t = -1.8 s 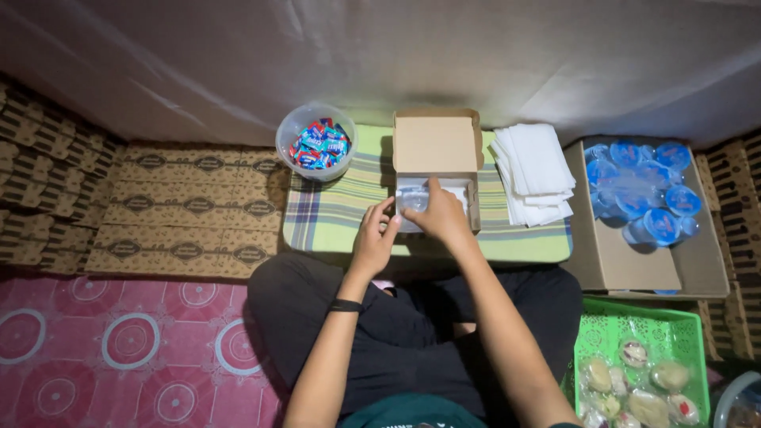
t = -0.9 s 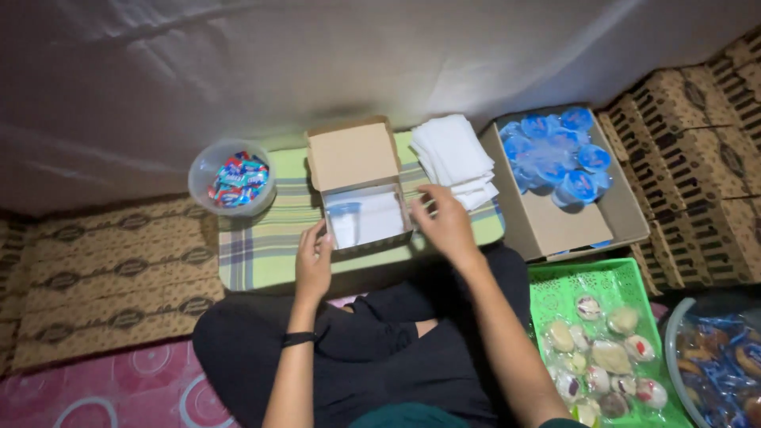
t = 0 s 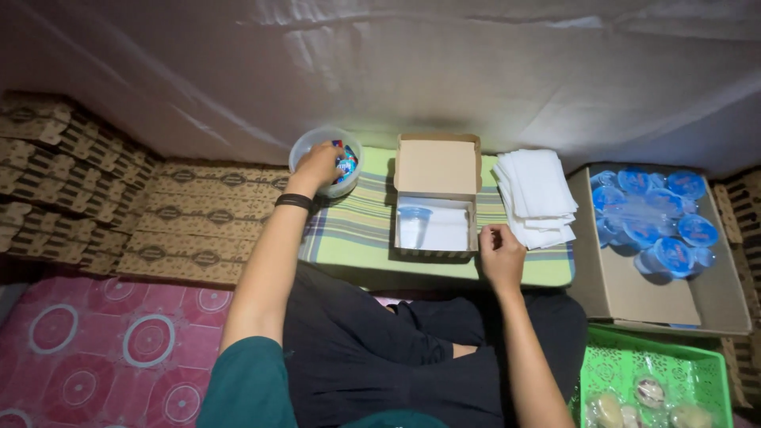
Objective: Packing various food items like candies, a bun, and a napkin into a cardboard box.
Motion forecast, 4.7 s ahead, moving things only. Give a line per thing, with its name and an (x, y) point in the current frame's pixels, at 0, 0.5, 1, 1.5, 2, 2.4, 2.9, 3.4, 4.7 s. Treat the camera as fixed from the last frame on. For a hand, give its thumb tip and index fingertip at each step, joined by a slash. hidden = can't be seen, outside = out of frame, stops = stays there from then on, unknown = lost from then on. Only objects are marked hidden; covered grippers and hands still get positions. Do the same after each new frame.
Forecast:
blue-green wrapped candy: hidden (357, 152) (415, 185) (427, 196) (417, 203) hidden hidden hidden (409, 203)
left hand: (340, 173)/(343, 160) (357, 153)/(355, 142) (409, 189)/(406, 187) (392, 205)/(389, 201) (400, 231)/(392, 206) (399, 230)/(393, 208) (399, 231)/(393, 208) (396, 231)/(390, 206) (389, 222)/(391, 207)
right hand: (485, 230)/(486, 232) (486, 231)/(486, 234) (444, 205)/(443, 195) (445, 194)/(436, 194) (417, 190)/(419, 205) (413, 190)/(423, 210) (409, 180)/(417, 201) (414, 182)/(416, 203) (626, 245)/(627, 229)

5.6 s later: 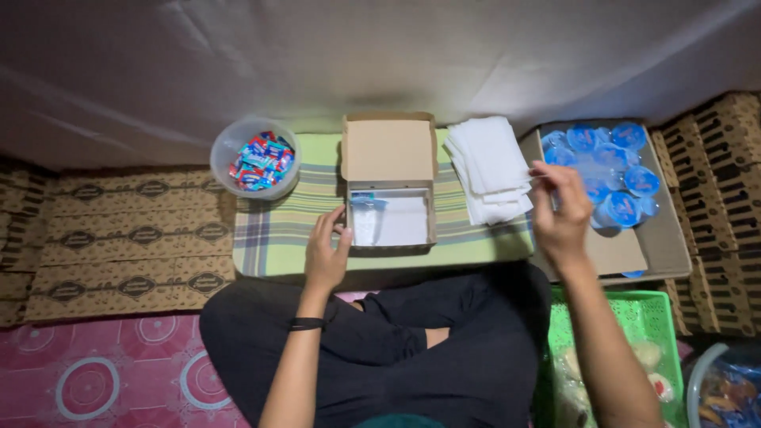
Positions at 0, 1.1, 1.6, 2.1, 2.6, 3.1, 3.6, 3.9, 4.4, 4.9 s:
patterned cardboard snack box: (390, 190) (394, 187) (393, 189) (391, 190) (391, 190) (391, 187) (396, 175) stops
thin clear straw: (529, 170) (392, 193) (390, 195) (392, 195) hidden hidden hidden hidden hidden hidden
wrapped white bun with purple marks: (608, 335) (608, 335) (608, 335) (608, 335) (608, 335) (608, 335) (608, 335) (608, 335) (629, 313) (507, 243)
left hand: (351, 230)/(346, 207) (349, 228)/(345, 207) (351, 228)/(345, 208) (349, 228)/(346, 212) (351, 227)/(353, 234) (350, 228)/(351, 222) (347, 223)/(349, 229) (347, 224)/(349, 233) (348, 228)/(348, 232) (438, 255)/(431, 225)
right hand: (536, 178)/(532, 162) (404, 196)/(400, 201) (406, 200)/(403, 208) (454, 215)/(454, 208) (441, 218)/(439, 209) (438, 221)/(438, 217) (548, 247)/(546, 247) (628, 324)/(643, 322) (616, 315)/(657, 300) (494, 252)/(523, 218)

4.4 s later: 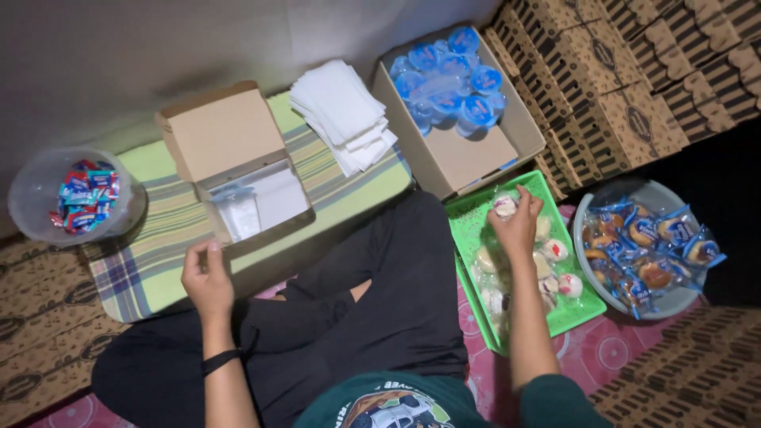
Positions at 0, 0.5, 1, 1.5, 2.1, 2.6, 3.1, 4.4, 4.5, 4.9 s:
wrapped white bun with purple marks: (505, 207) (368, 194) (240, 205) (245, 199) (248, 178) (263, 186) (267, 196) (275, 209) stops
left hand: (214, 243)/(218, 246) (296, 233)/(272, 208) (212, 199)/(221, 178) (205, 201)/(225, 181) (250, 199)/(233, 178) (261, 211)/(223, 178) (260, 217)/(249, 178) (268, 224)/(263, 209) (268, 220)/(268, 210) (215, 216)/(221, 206)
right hand: (494, 214)/(518, 187) (360, 206)/(364, 164) (248, 226)/(224, 187) (270, 178)/(241, 171) (258, 208)/(251, 153) (281, 209)/(252, 164) (292, 208)/(266, 180) (296, 210)/(289, 190) (295, 211)/(290, 195) (332, 166)/(329, 164)

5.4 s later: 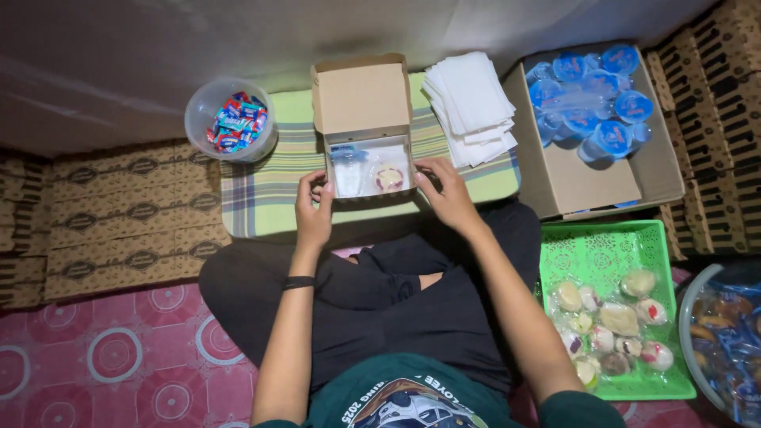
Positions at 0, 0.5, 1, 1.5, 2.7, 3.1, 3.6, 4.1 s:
round golden pastry in clear wrapper: hidden hidden hidden (716, 290) (422, 189) (380, 170) (377, 150) (381, 159)
left hand: (332, 184)/(325, 173) (340, 185)/(332, 171) (330, 186)/(326, 177) (316, 187)/(314, 177) (376, 183)/(372, 163) (353, 163)/(356, 154) (352, 143)/(349, 134) (360, 155)/(354, 140)
right hand: (416, 176)/(413, 165) (514, 187)/(513, 178) (756, 298)/outside (709, 290)/(719, 278) (464, 160)/(455, 152) (412, 152)/(416, 134) (415, 134)/(421, 127) (411, 148)/(414, 138)

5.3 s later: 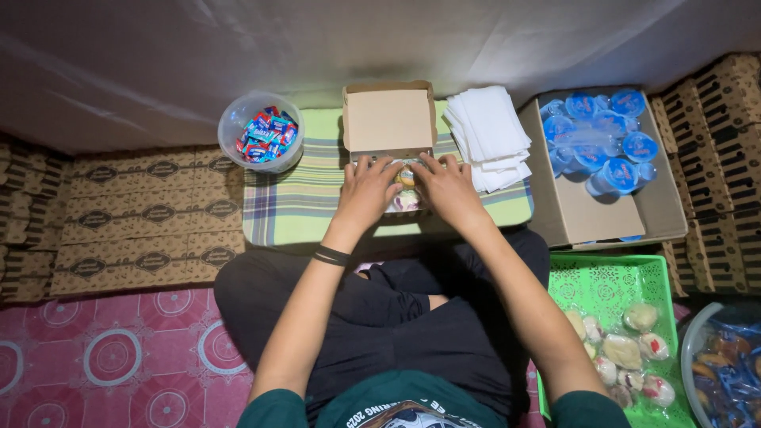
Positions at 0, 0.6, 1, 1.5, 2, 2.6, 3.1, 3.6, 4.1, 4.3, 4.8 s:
patterned cardboard snack box: (390, 152) (390, 152) (390, 152) (389, 155) (390, 173) (392, 183) stops
left hand: (398, 186)/(401, 166) (396, 185)/(399, 168) (347, 148)/(345, 142) (345, 138)/(337, 127) (339, 158)/(341, 137) (355, 219)/(350, 184) (357, 220)/(349, 183) (357, 222)/(350, 185) (357, 222)/(350, 187) (356, 223)/(350, 188) (363, 210)/(354, 191)
right hand: (420, 188)/(414, 169) (419, 186)/(413, 168) (446, 148)/(448, 137) (436, 131)/(442, 115) (440, 155)/(442, 125) (434, 213)/(429, 181) (434, 216)/(430, 183) (433, 217)/(430, 186) (431, 216)/(430, 184) stops

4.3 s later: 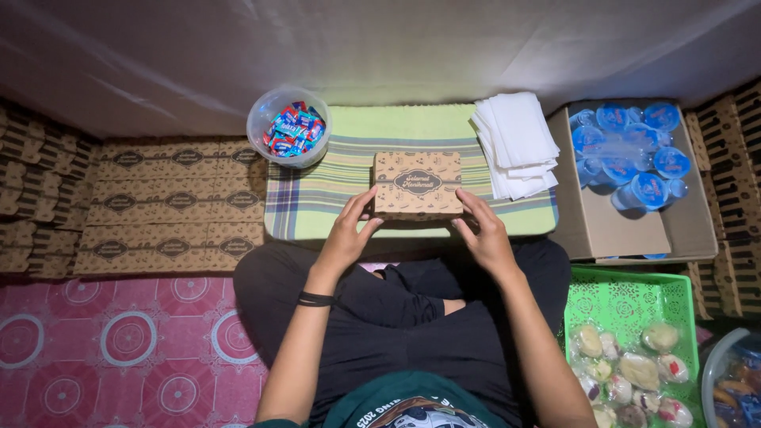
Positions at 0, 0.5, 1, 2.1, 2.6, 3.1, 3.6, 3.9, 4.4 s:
patterned cardboard snack box: (417, 185) (420, 185) (420, 186) (416, 185) (418, 193) (305, 218) (163, 188) (160, 178) (145, 166)
left hand: (381, 221)/(377, 186) (388, 209)/(380, 189) (387, 208)/(376, 184) (382, 210)/(379, 193) (381, 214)/(371, 197) (316, 253)/(275, 237) (157, 201)/(144, 223) (167, 190)/(133, 201) (181, 182)/(169, 172)
right hand: (455, 220)/(456, 188) (450, 220)/(460, 190) (457, 208)/(462, 186) (458, 204)/(460, 193) (457, 214)/(471, 201) (363, 260)/(369, 224) (415, 198)/(418, 192) stops

